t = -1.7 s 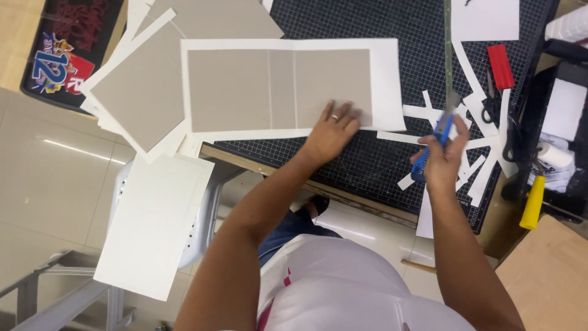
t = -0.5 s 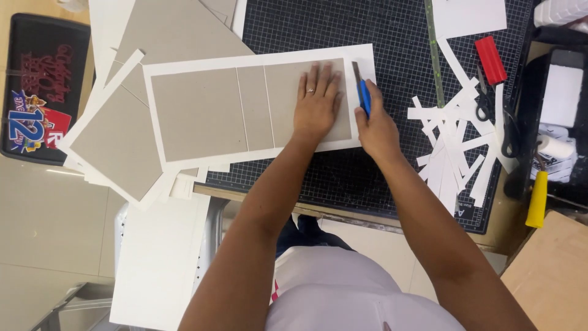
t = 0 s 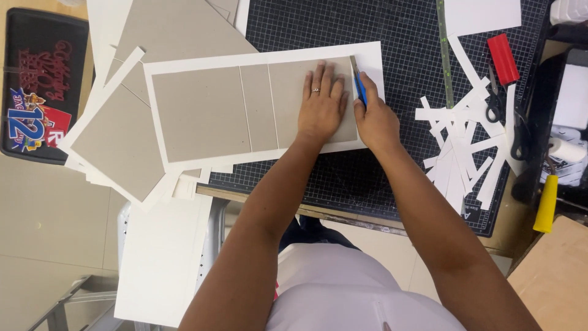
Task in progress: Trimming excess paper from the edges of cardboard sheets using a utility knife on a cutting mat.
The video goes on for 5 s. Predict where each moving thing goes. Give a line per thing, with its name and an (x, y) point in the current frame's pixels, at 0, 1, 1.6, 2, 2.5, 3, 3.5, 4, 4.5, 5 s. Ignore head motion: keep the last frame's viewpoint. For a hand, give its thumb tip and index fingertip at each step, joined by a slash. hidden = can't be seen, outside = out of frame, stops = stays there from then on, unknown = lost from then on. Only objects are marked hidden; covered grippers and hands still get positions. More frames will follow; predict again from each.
blue utility knife: (360, 89) (361, 123) (365, 166) (367, 185) (345, 86) (366, 116) (372, 132) (362, 127) stops
grey cardboard sheet with white paper backing: (259, 106) (259, 106) (259, 106) (259, 106) (259, 112) (280, 106) (297, 87) stops
wide white paper strip: hidden hidden hidden (371, 97) (365, 111) (354, 184) (344, 190) stops
left hand: (348, 95)/(341, 77) (347, 100)/(341, 75) (348, 99)/(342, 74) (348, 99)/(342, 75) (283, 169)/(274, 160) (263, 145)/(251, 135) (345, 126)/(341, 107) stops
right hand: (356, 102)/(362, 75) (358, 137)/(363, 110) (363, 183)/(369, 155) (367, 201)/(372, 173) (347, 100)/(347, 80) (363, 130)/(370, 112) (370, 148)/(381, 119) (363, 140)/(361, 112) (362, 137)/(360, 109) (359, 137)/(357, 111)

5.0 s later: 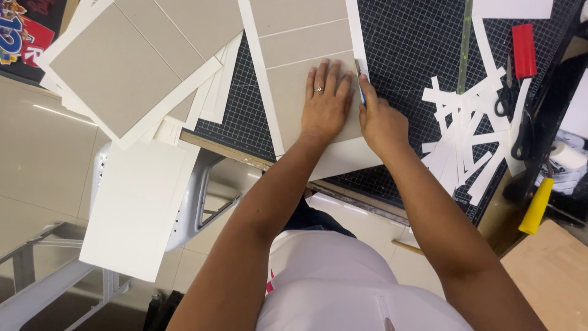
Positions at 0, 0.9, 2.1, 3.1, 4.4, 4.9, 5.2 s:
blue utility knife: (361, 91) (371, 146) (403, 204) (511, 143) (358, 99) (353, 95) (348, 104)
grey cardboard sheet with white paper backing: (306, 43) (306, 43) (308, 45) (302, 44) (329, 28) (336, 27) (330, 35)
narrow white paper strip: hidden hidden (370, 125) (369, 123) (296, 109) (306, 106) (302, 98)
left hand: (350, 90)/(348, 71) (353, 88)/(347, 70) (352, 125)/(352, 97) (278, 111)/(256, 91) (270, 154)/(252, 128) (281, 133)/(273, 115) (276, 114)/(279, 109)
right hand: (360, 104)/(362, 76) (372, 165)/(374, 136) (394, 221)/(409, 188) (465, 145)/(503, 141) (351, 117)/(364, 87) (347, 114)/(355, 75) (346, 125)/(350, 88)

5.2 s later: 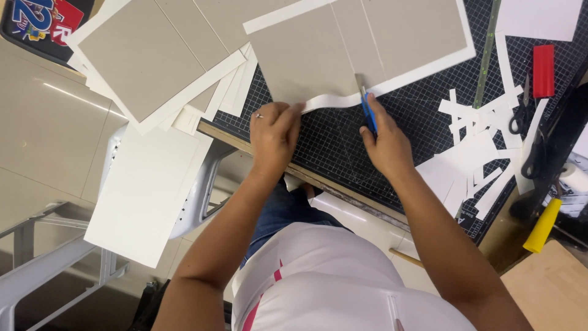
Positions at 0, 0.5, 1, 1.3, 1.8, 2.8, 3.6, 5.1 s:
blue utility knife: (367, 110) (361, 135) (355, 138) (354, 138) (350, 133) (350, 129) (352, 145) (436, 186)
grey cardboard sheet with white paper backing: (358, 42) (351, 53) (351, 53) (351, 53) (351, 53) (351, 53) (351, 53) (357, 61)
narrow white paper strip: (326, 101) (324, 113) (320, 121) (318, 122) (315, 124) (282, 133) (282, 133) (476, 164)
left hand: (297, 114)/(300, 110) (324, 120)/(329, 95) (320, 125)/(329, 102) (318, 125)/(327, 103) (313, 131)/(321, 110) (335, 106)/(333, 93) (335, 108)/(328, 95) (362, 45)/outside
right hand: (363, 131)/(371, 95) (359, 153)/(365, 121) (357, 155)/(359, 124) (356, 156)/(358, 125) (353, 156)/(356, 125) (350, 157)/(351, 126) (354, 170)/(357, 141) (415, 180)/(432, 176)

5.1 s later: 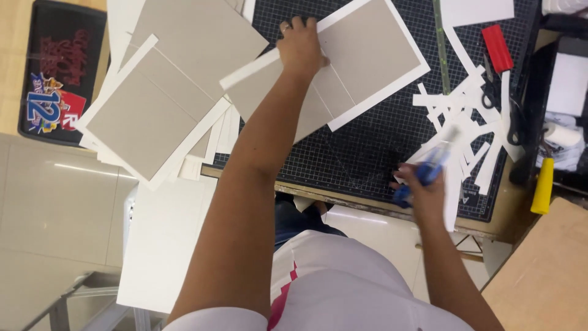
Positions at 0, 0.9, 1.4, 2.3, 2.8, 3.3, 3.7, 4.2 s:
blue utility knife: (427, 170) (424, 149) (420, 90) (379, 57) (369, 58) (365, 63) (359, 79) (350, 114)
grey cardboard sheet with white paper backing: (326, 78) (313, 107) (294, 122) (310, 105) stops
left hand: (328, 63)/(308, 23) (302, 137)/(288, 137) (316, 155)/(319, 155) (357, 63)/(365, 39) stops
right hand: (407, 170)/(421, 162) (404, 144)/(414, 146) (389, 93)/(414, 87) (366, 67)/(387, 41) (361, 69)/(377, 44) (359, 77)/(373, 50) (352, 96)/(367, 70) (342, 131)/(357, 106)

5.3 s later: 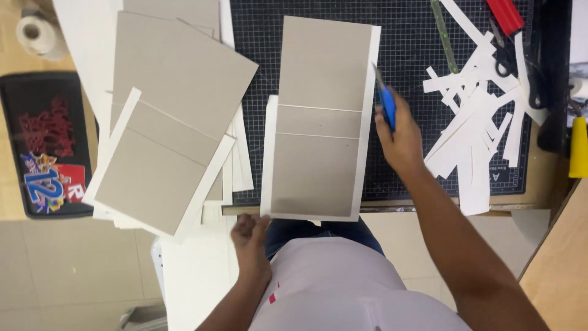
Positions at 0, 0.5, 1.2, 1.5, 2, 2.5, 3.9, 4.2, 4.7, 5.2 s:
blue utility knife: (387, 103) (363, 87) (377, 137) (359, 160) (357, 160) (384, 87) (365, 157) (364, 170) (348, 158) (346, 153)
grey cardboard sheet with white paper backing: (320, 121) (314, 127) (281, 109) stops
narrow white paper strip: (373, 60) (384, 76) (363, 117) (363, 113) (360, 118) (360, 118) (358, 100) (364, 108) stops
left hand: (270, 211)/(245, 211) (291, 203)/(276, 197) (305, 123)/(306, 110) (320, 130)/(313, 111) (322, 130)/(313, 111) (321, 130)/(313, 111) (340, 126)/(347, 110) (346, 126)/(346, 118) stops
right hand: (376, 116)/(389, 89) (368, 102)/(365, 77) (376, 155)/(384, 114) (361, 174)/(355, 147) (358, 173)/(353, 145) (371, 105)/(388, 98) (359, 162)/(366, 151) (364, 184)/(365, 157) (351, 172)/(346, 148) (353, 170)/(345, 148)

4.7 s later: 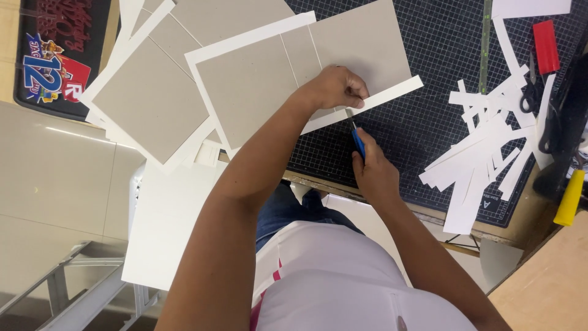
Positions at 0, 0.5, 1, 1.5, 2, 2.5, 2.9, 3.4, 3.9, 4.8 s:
blue utility knife: (357, 140) (355, 136) (354, 135) (363, 152) (433, 195) (369, 108) (399, 110) (451, 132) (449, 133) (456, 133)
grey cardboard sheet with white paper backing: (306, 73) (306, 73) (306, 73) (306, 73) (306, 73) (315, 68) (294, 55) (193, 76) stops
narrow white paper strip: (388, 94) (388, 96) (374, 97) (376, 87) (437, 126) (436, 129) (436, 129) hidden hidden hidden
white paper-backed cardboard sheet: (167, 228) (167, 228) (167, 228) (167, 228) (167, 228) (167, 228) (167, 228) (167, 228) (180, 222) hidden
left hand: (364, 109)/(367, 100) (367, 110)/(370, 101) (365, 107)/(363, 105) (367, 102)/(359, 100) (437, 138)/(440, 108) (248, 108)/(207, 98) (221, 103)/(215, 99) (165, 203)/(137, 218) (223, 200)/(198, 181) unknown
right hand: (355, 155)/(359, 129) (356, 155)/(356, 130) (356, 156)/(356, 130) (363, 170)/(367, 145) (427, 196)/(442, 185) (364, 120)/(372, 102) (393, 116)/(399, 100) (450, 128)/(455, 119) (447, 128)/(449, 117) (455, 130)/(456, 117)

